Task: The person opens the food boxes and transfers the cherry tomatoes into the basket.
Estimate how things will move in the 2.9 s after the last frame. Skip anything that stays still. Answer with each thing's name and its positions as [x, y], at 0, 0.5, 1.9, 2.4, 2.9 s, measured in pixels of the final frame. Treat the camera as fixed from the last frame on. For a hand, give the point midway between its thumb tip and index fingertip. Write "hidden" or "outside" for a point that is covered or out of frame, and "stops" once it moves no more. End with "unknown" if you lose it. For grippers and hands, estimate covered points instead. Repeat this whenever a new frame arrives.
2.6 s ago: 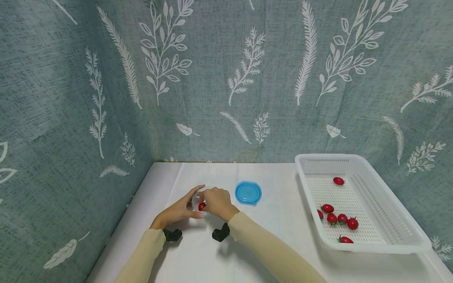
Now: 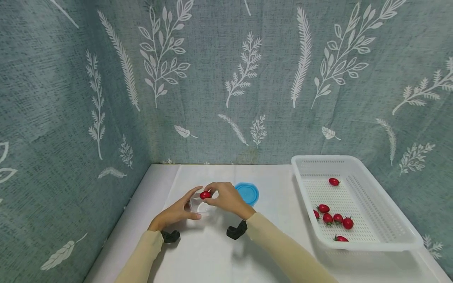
red cherry tomato: [205, 195] [215, 191] [270, 183] [295, 184] [318, 195]
right hand: [199, 196] [208, 193] [263, 184] [287, 185] [309, 196]

